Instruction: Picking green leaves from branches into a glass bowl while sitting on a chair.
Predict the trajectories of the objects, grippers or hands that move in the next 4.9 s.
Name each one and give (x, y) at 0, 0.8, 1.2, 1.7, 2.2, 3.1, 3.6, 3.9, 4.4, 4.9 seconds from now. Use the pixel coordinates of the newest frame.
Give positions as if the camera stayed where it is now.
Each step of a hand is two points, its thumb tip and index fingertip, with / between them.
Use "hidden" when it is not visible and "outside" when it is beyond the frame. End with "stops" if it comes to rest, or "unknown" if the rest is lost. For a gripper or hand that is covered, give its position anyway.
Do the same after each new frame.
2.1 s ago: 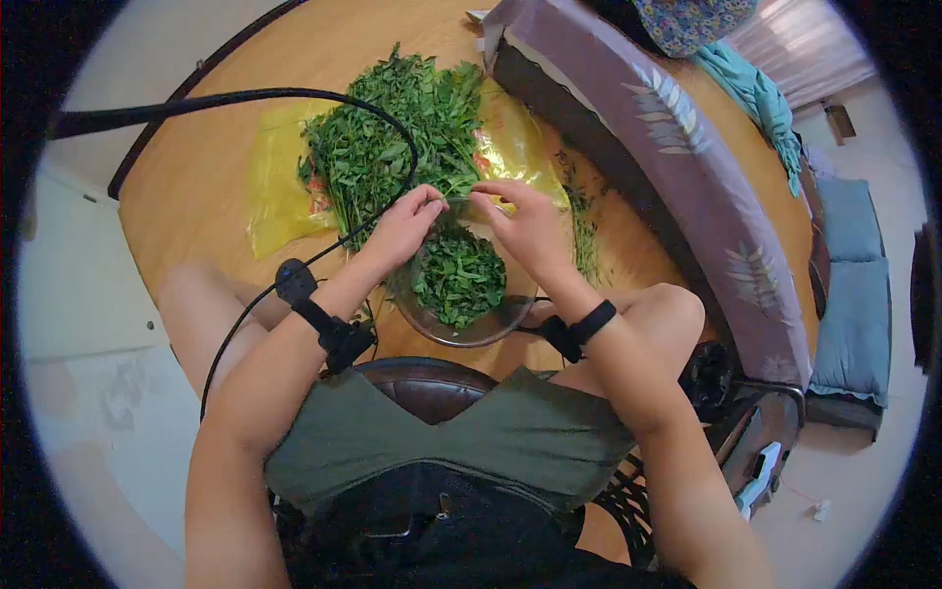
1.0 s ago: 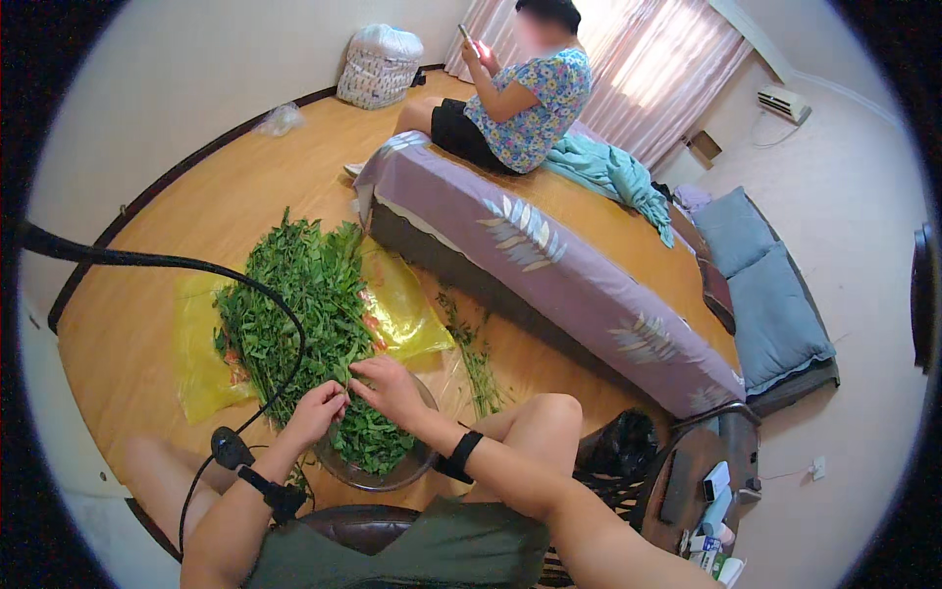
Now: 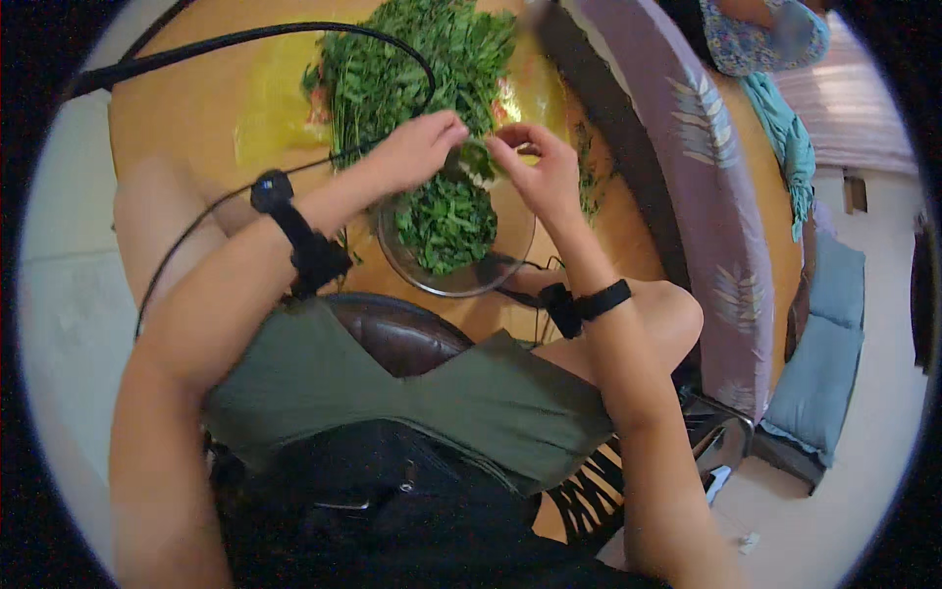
small leafy green sprig: (473, 147) (471, 135) (464, 138) (460, 132) (466, 136) (476, 148) (470, 156) (477, 153) (462, 152) (460, 157)
left hand: (461, 131)/(450, 137) (469, 126)/(459, 144) (469, 121)/(461, 133) (454, 117)/(446, 126) (460, 121)/(458, 129) (472, 157)/(460, 154) (465, 186)/(456, 171) (458, 169)/(441, 161) (455, 144)/(452, 149) (458, 144)/(454, 153)
right hand: (490, 142)/(500, 134) (480, 148)/(496, 136) (470, 147)/(476, 141) (483, 140)/(484, 139) (474, 140)/(485, 134) (487, 143)/(493, 133) (479, 168)/(480, 162) (506, 154)/(510, 148) (472, 168)/(474, 158) (462, 174)/(477, 173)

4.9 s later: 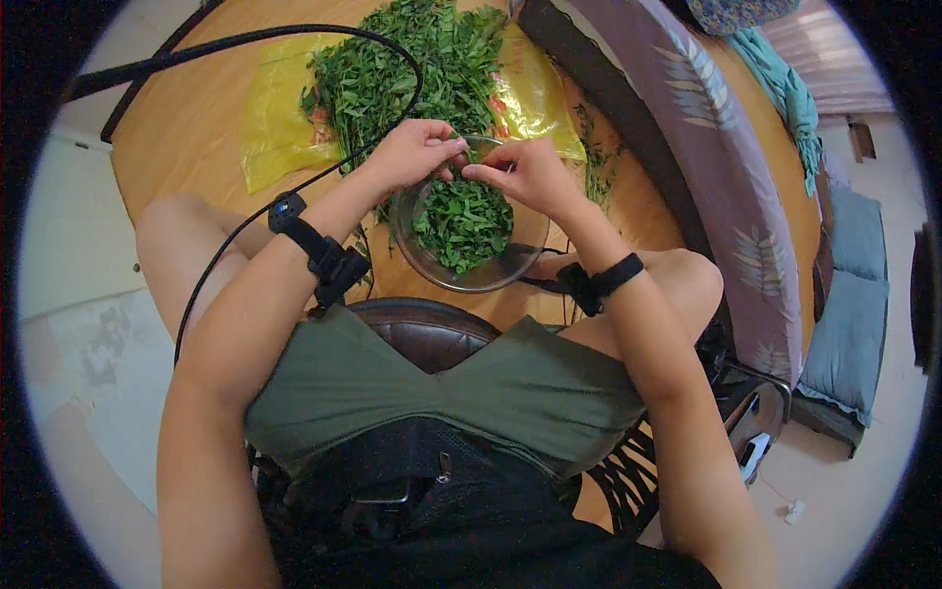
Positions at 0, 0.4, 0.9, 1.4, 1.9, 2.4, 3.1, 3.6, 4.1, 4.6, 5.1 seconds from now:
small leafy green sprig: (467, 156) (475, 155) (436, 139) (468, 170) (477, 161) (467, 163) (476, 157) stops
left hand: (463, 144)/(461, 154) (469, 150)/(463, 157) (441, 135)/(432, 132) (461, 177)/(454, 172) (456, 190)/(449, 182) (461, 160)/(452, 161) (467, 160)/(456, 157) (467, 173)/(459, 167) (462, 160)/(458, 163) (468, 158)/(464, 160) (478, 157)/(469, 152)
right hand: (471, 172)/(486, 169) (473, 166)/(482, 160) (477, 188)/(494, 184) (479, 176)/(479, 167) (505, 153)/(507, 149) (475, 176)/(477, 167) (485, 164)/(485, 157) (506, 155)/(511, 148) (486, 154)/(489, 149) (482, 165)/(483, 155) (489, 157)/(484, 153)

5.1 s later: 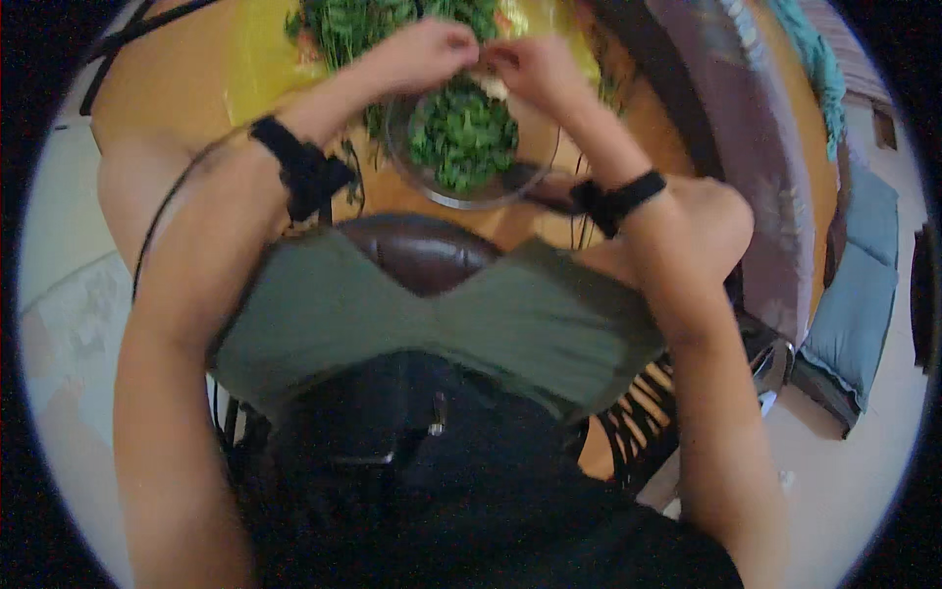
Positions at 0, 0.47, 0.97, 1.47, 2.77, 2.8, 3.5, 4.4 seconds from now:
left hand: (479, 59)/(470, 56) (473, 55)/(463, 56) outside/(448, 10) outside (449, 128)/(441, 113) (451, 129)/(443, 114) (430, 131)/(423, 122) (413, 134)/(425, 129)
right hand: (492, 60)/(486, 57) (505, 65)/(504, 61) (407, 130)/(405, 102) (529, 17)/(520, 17) (461, 118)/(459, 114) (463, 120)/(460, 115) (450, 119)/(450, 114) (440, 124)/(444, 120)

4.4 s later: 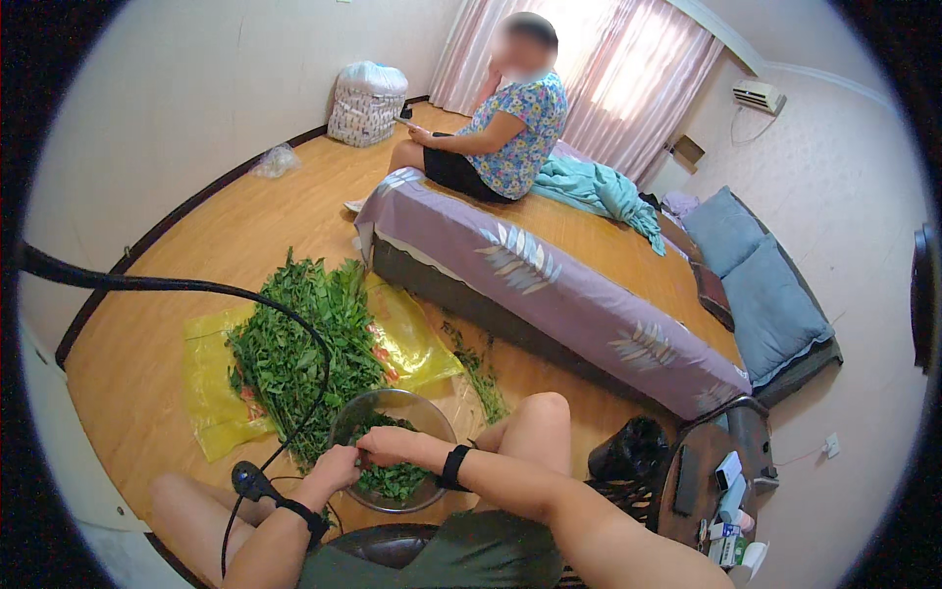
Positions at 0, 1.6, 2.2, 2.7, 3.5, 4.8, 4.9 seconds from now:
left hand: (353, 471)/(359, 465) (351, 481)/(353, 475) (351, 478)/(353, 471) (351, 478)/(350, 469) (351, 473)/(354, 465) (349, 355)/(352, 351) (350, 359)/(354, 355)
right hand: (368, 461)/(369, 456) (368, 462)/(368, 460) (367, 461)/(368, 458) (363, 460)/(362, 456) (366, 460)/(362, 456) (321, 498)/(314, 478) (319, 495)/(309, 475)

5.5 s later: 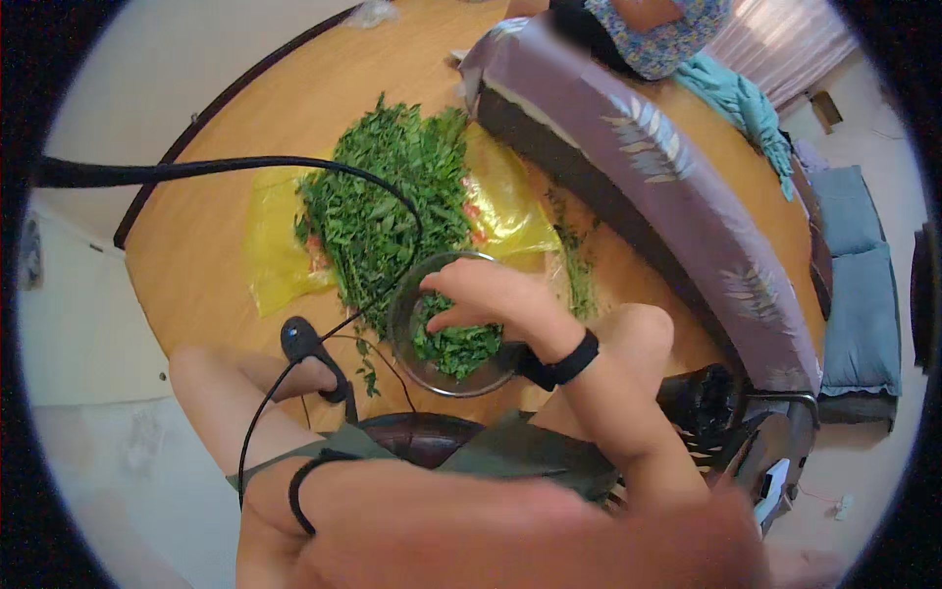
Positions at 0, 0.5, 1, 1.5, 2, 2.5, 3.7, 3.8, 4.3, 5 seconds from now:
long leafy green branch: hidden hidden hidden hidden hidden hidden (354, 101) (347, 105) (293, 97) (316, 187)
slender leafy green branch: hidden hidden hidden hidden hidden hidden (356, 110) (353, 115) (301, 112) (351, 164)
left hand: (515, 522)/(692, 408) (616, 550)/(620, 478) (606, 470)/(658, 533) (453, 207)/(469, 230) (423, 208)/(421, 209) (423, 210)/(417, 205) (384, 161)/(376, 167) (375, 147)/(371, 157) (318, 131)/(318, 141) (358, 231)/(370, 242)
right hand: (437, 325)/(432, 289) (429, 323)/(426, 291) (463, 247)/(464, 219) (540, 223)/(538, 211) (527, 238)/(525, 223) (511, 245)/(507, 231) (477, 223)/(477, 211) (475, 219)/(474, 211) (417, 214)/(419, 207) (375, 250)/(369, 259)

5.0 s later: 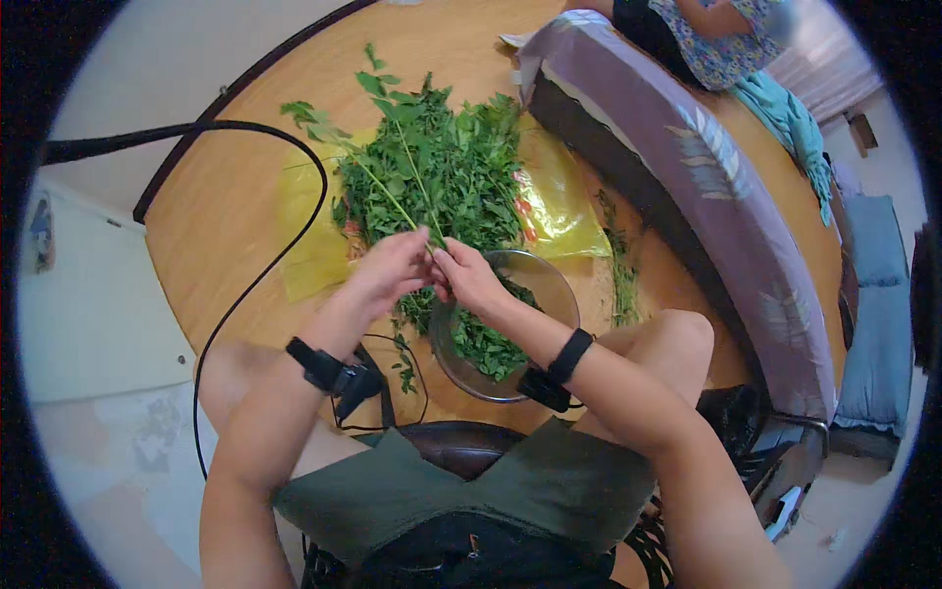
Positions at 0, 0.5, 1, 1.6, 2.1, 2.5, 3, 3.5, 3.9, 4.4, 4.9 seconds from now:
long leafy green branch: (368, 174) (360, 149) (487, 136) (514, 118) (517, 122) (511, 111) (500, 137) (512, 156) (540, 131) (537, 147) (563, 152)
slender leafy green branch: (409, 152) (455, 169) hidden hidden hidden hidden hidden hidden hidden hidden hidden
left hand: (413, 227)/(425, 238) (408, 217)/(422, 232) (475, 275)/(476, 278) (459, 226)/(462, 229) (459, 232)/(465, 222) (463, 224)/(464, 213) (455, 225)/(460, 228) (457, 234)/(460, 240) (456, 237)/(454, 230) (481, 261)/(479, 238) (478, 261)/(478, 257)
right hand: (432, 249)/(424, 258) (476, 215)/(500, 194) (463, 217)/(468, 208) (478, 206)/(476, 208) (474, 228)/(474, 232) (478, 217)/(476, 223) (469, 224)/(473, 229) (475, 246)/(483, 250) (530, 304)/(528, 285) (501, 252)/(503, 244) (506, 255)/(505, 249)

